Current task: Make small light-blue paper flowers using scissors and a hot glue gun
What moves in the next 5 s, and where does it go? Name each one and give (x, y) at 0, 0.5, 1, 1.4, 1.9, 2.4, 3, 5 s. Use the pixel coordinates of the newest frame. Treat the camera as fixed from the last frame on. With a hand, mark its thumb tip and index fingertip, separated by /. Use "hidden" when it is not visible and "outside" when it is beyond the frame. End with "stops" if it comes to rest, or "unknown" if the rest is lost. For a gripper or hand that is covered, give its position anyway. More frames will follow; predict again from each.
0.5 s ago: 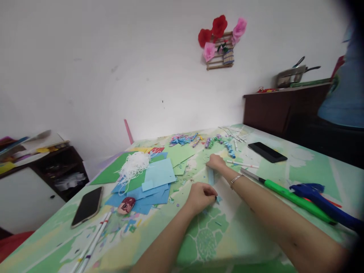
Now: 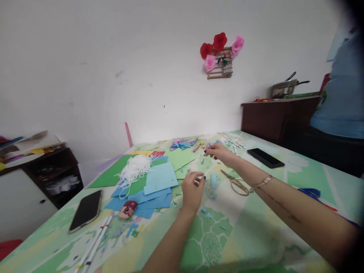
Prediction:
light-blue paper tassel on a white string: (204, 179) (212, 191) (215, 200) (207, 189) (210, 186) (236, 199) (264, 221) (258, 225)
left hand: (204, 180)/(206, 176) (215, 183)/(215, 184) (220, 191)/(219, 193) (210, 181)/(210, 182) (211, 178)/(206, 178) (238, 193)/(232, 192) (224, 192)/(222, 191) (202, 208)/(205, 203)
right hand: (205, 153)/(206, 156) (212, 171)/(212, 168) (229, 137)/(229, 135) (242, 150)/(243, 149) (228, 171)/(227, 172) (239, 203)/(234, 192) (256, 218)/(250, 213) unknown

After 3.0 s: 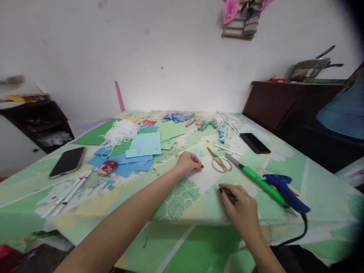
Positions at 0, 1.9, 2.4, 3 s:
blue hot glue gun: (285, 190) hidden hidden (277, 180)
left hand: (203, 167)/(202, 166) (178, 177)/(182, 174) (180, 175)/(176, 179) (176, 174)/(180, 171)

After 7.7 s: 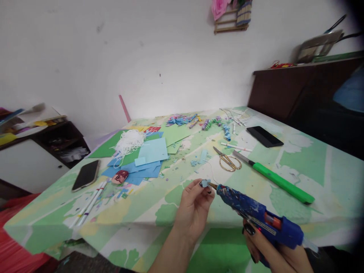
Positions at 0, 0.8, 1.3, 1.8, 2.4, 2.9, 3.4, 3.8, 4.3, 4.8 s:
blue hot glue gun: (259, 215) hidden hidden hidden (300, 178) stops
light-blue paper tassel on a white string: hidden hidden (236, 199) (236, 199) (226, 190) (217, 182) (227, 186) (227, 191) (226, 191) (231, 192)
small folded light-blue paper flower piece: (205, 184) (205, 184) (199, 181) (189, 183) (200, 187) (207, 187) (207, 188) (210, 189) (211, 189) (214, 192)
left hand: (204, 183)/(203, 181) (203, 184)/(202, 182) (197, 182)/(195, 180) (187, 184)/(186, 182) (197, 191)/(194, 186) (205, 193)/(203, 188) (206, 192)/(204, 188) (208, 192)/(207, 187) (210, 195)/(208, 191) (214, 195)/(211, 193)

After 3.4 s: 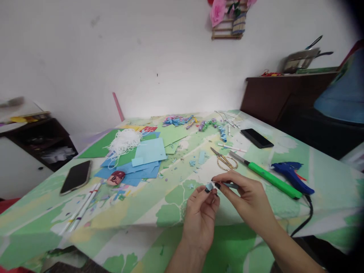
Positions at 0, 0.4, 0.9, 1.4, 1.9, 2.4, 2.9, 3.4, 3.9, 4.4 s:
light-blue paper tassel on a white string: (230, 184) (230, 189) (229, 189) (234, 189) (233, 192) (237, 194) (240, 197) (226, 201) (224, 202) (202, 200)
small folded light-blue paper flower piece: (210, 187) (212, 188) (214, 188) (217, 190) (218, 192) (219, 192) (221, 193) (221, 193) (220, 193) (198, 191)
left hand: (208, 190)/(206, 187) (211, 190)/(209, 186) (213, 193)/(210, 189) (216, 194)/(213, 192) (217, 193)/(205, 178) (218, 194)/(215, 188) (220, 195)/(214, 191) (219, 196)/(213, 191) (219, 197)/(212, 191) (199, 194)/(194, 188)
right hand: (222, 186)/(216, 182) (223, 189)/(218, 186) (225, 191)/(219, 187) (227, 188)/(219, 183) (229, 191)/(217, 184) (232, 195)/(221, 183) (233, 195)/(228, 193) (231, 200)/(229, 199) (230, 201)/(229, 201) (230, 181)/(226, 177)

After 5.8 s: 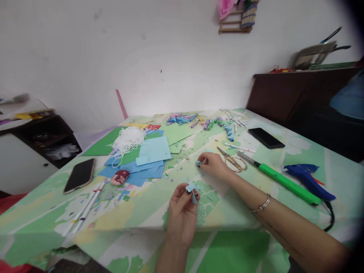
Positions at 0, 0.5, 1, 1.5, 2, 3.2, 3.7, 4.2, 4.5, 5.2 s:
blue hot glue gun: (307, 179) (307, 179) (306, 173) (320, 175) (340, 177) (245, 178) (241, 179) (240, 180) (264, 185) (269, 225)
light-blue paper tassel on a white string: (194, 198) (195, 200) (209, 200) (213, 197) (213, 200) (222, 207) (221, 207) (225, 212) (217, 205) (219, 201)
small folded light-blue paper flower piece: (190, 187) (192, 189) (205, 190) (208, 191) (208, 191) (218, 199) (218, 199) (220, 200) (215, 195) (217, 194)
small folded light-blue paper flower piece: (197, 163) (231, 184) (238, 190) (238, 190) (238, 190) (227, 194) (226, 195) (230, 200) (222, 193) (222, 193)
left hand: (189, 191)/(185, 185) (191, 192)/(187, 187) (204, 192)/(200, 186) (208, 192)/(204, 187) (207, 192)/(204, 186) (217, 199)/(213, 194) (217, 200)/(213, 196) (219, 201)/(215, 196) (215, 196)/(210, 191) (215, 195)/(210, 191)
right hand: (203, 164)/(199, 163) (237, 186)/(228, 184) (298, 178)/(312, 176) unknown

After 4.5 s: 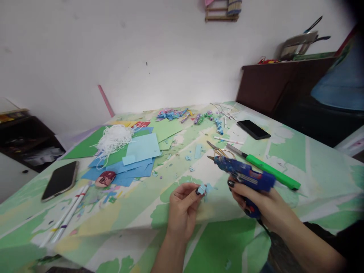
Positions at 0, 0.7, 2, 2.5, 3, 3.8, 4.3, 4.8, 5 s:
blue hot glue gun: (247, 176) (252, 214) (250, 214) (250, 215) (269, 196) (295, 168) stops
small folded light-blue paper flower piece: (209, 187) (209, 187) (209, 187) (209, 187) (209, 187) (211, 190) (211, 191) (220, 185) (216, 189)
right hand: (232, 186)/(233, 189) (240, 220)/(244, 224) (240, 221)/(246, 227) (240, 224)/(246, 227) unknown

